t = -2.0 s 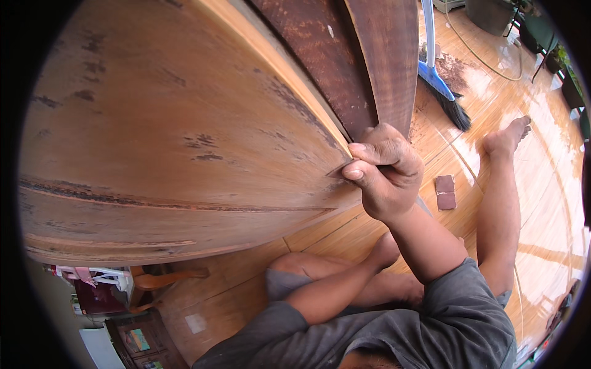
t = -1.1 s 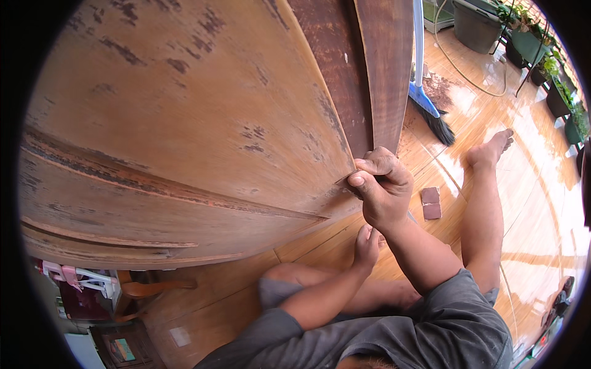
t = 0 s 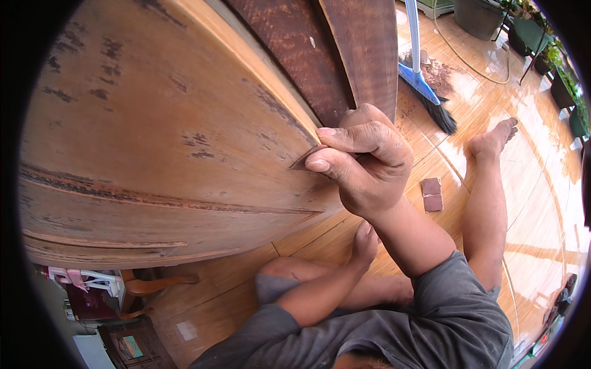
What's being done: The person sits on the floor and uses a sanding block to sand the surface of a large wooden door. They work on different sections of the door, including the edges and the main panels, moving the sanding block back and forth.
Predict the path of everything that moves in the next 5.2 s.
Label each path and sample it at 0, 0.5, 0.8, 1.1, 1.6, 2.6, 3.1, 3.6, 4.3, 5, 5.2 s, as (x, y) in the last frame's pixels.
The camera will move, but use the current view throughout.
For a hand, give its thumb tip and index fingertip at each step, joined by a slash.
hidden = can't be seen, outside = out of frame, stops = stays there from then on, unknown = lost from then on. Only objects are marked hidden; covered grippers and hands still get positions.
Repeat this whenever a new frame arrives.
folded brown sandpaper: (308, 157) (323, 171) (340, 177) (346, 183) (347, 185) (325, 171) (305, 150) (273, 117) hidden (295, 102) (317, 149)
right hand: (317, 172)/(330, 154) (327, 181)/(345, 175) (331, 178)/(349, 174) (332, 186)/(351, 179) (331, 189)/(349, 179) (318, 150)/(346, 164) (309, 124)/(340, 138) (264, 89)/(313, 104) unknown

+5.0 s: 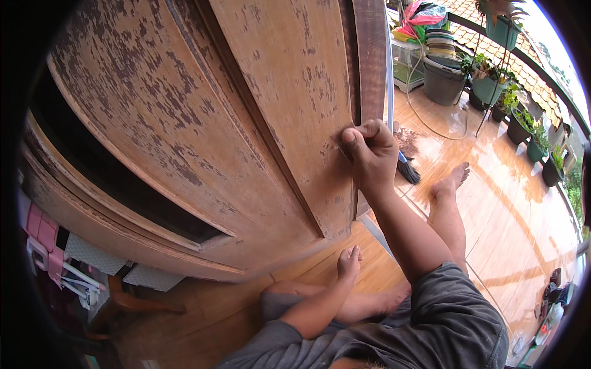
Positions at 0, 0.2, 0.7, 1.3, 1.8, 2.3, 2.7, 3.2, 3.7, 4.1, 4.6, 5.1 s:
folded brown sandpaper: (344, 145) (344, 171) (340, 177) (407, 221) (422, 212) stops
left hand: (356, 247)/(358, 252) (352, 249)/(355, 254) (356, 256)/(354, 255) (337, 192)/(348, 155) (302, 214)/(336, 168) (325, 195)/(340, 177) (308, 101)/(327, 94) (316, 83)/(322, 75) (334, 182)/(336, 179) (337, 202)/(341, 200) (339, 215)/(341, 213) (340, 226)/(341, 222)
right hand: (342, 128)/(350, 137) (342, 151)/(351, 160) (339, 169)/(348, 177) (404, 216)/(414, 225) (423, 207)/(426, 217) (423, 204)/(424, 215) (423, 203)/(423, 214) (422, 206)/(422, 216) (424, 204)/(423, 214) (426, 203)/(426, 214) (424, 204)/(422, 214) (423, 204)/(421, 215)

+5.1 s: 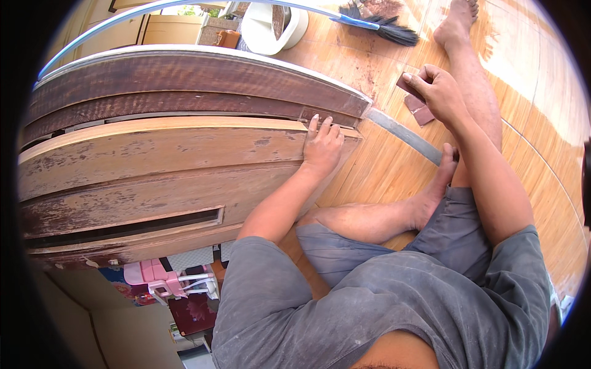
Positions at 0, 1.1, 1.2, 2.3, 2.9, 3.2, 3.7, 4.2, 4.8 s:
folded brown sandpaper: (409, 86) (305, 131) (296, 129) (305, 136) (288, 137) (300, 136) (296, 139) (299, 137) (300, 134)
left hand: (337, 140)/(337, 135) (382, 175)/(378, 160) (382, 174)/(378, 159) (386, 173)/(382, 156) (384, 171)/(379, 151) (388, 174)/(383, 154) (390, 176)/(384, 157) (390, 172)/(388, 157) (391, 171)/(388, 161)
right hand: (406, 76)/(418, 88) (308, 134)/(308, 127) (299, 132)/(299, 123) (295, 141)/(305, 129) (295, 146)/(309, 132) (295, 143)/(309, 131) (299, 145)/(310, 135) (297, 142)/(308, 133) (291, 139)/(302, 129)

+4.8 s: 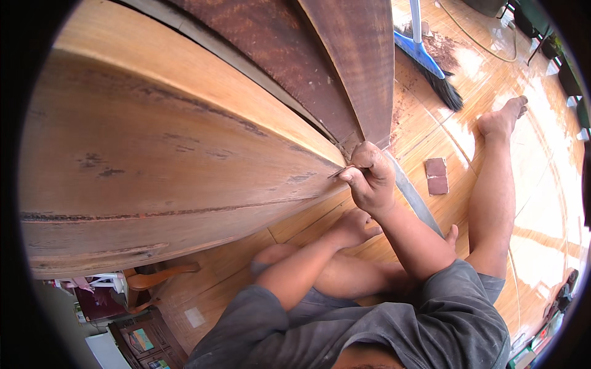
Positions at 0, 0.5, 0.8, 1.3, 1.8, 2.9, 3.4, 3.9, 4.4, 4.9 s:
folded brown sandpaper: (341, 172) (337, 170) (350, 178) (345, 175) (324, 172) (339, 175) (361, 180) (367, 194) (390, 206) (383, 201)
left hand: (381, 226)/(376, 211) (383, 230)/(377, 214) (381, 231)/(374, 217) (381, 230)/(373, 218) (382, 227)/(379, 214) (378, 228)/(373, 224) (375, 222)/(368, 206) (369, 204)/(368, 204) (390, 229)/(380, 199) (379, 212)/(378, 195)
right hand: (323, 174)/(343, 164) (330, 178)/(347, 165) (332, 181)/(350, 169) (334, 185)/(349, 174) (333, 184)/(344, 176) (332, 182)/(349, 173) (358, 179)/(371, 181) (374, 196)/(374, 197) (388, 215)/(394, 210) (391, 212)/(397, 196)

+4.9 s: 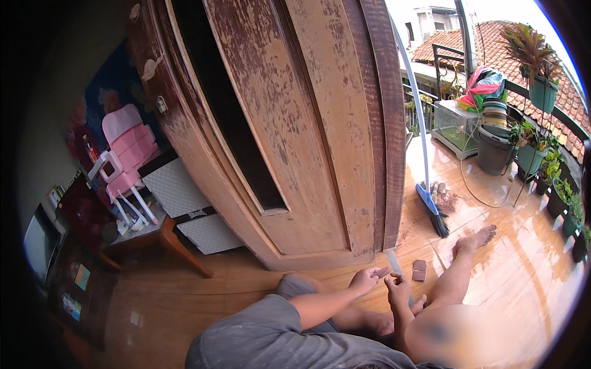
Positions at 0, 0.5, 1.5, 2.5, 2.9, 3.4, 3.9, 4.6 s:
folded brown sandpaper: (382, 272) (393, 264) (387, 270) (392, 282) (386, 273) (393, 278) (392, 284) (386, 280)
left hand: (378, 277)/(380, 269) (386, 269)/(389, 261) (380, 275)/(379, 271) (381, 290)/(382, 286) (377, 282)/(378, 279) (380, 288)/(381, 286) (361, 271)/(361, 265) (353, 89)/(339, 37)
right hand: (386, 280)/(391, 273) (389, 275)/(412, 257) (392, 279)/(407, 268) (392, 283)/(394, 277) (387, 284)/(401, 272) (387, 283)/(396, 276) (390, 286)/(394, 281) (386, 282)/(389, 279)

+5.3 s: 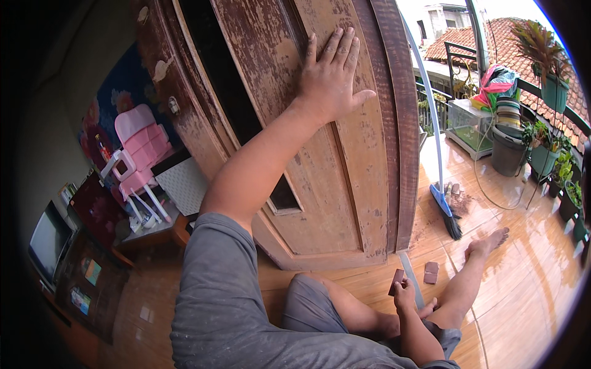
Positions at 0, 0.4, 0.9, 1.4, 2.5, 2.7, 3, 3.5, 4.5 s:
folded brown sandpaper: (396, 281) (399, 283) (405, 277) (423, 214) (370, 47) (366, 39) (359, 28) hidden hidden
large wooden door with glass strip: (275, 109) (275, 109) (287, 107) (287, 117) (286, 128) (286, 128) (285, 129) stops
left hand: (371, 91)/(355, 39) (313, 135)/(292, 90) (188, 149)/(195, 149) (184, 156)/(193, 156) (180, 177)/(183, 172) unknown
right hand: (396, 283)/(399, 280) (398, 285)/(401, 282) (404, 281)/(404, 276) (420, 224)/(428, 210) (379, 68)/(366, 46) (358, 25)/(349, 2) (364, 46)/(353, 25) (361, 28)/outside (366, 47)/(356, 20)

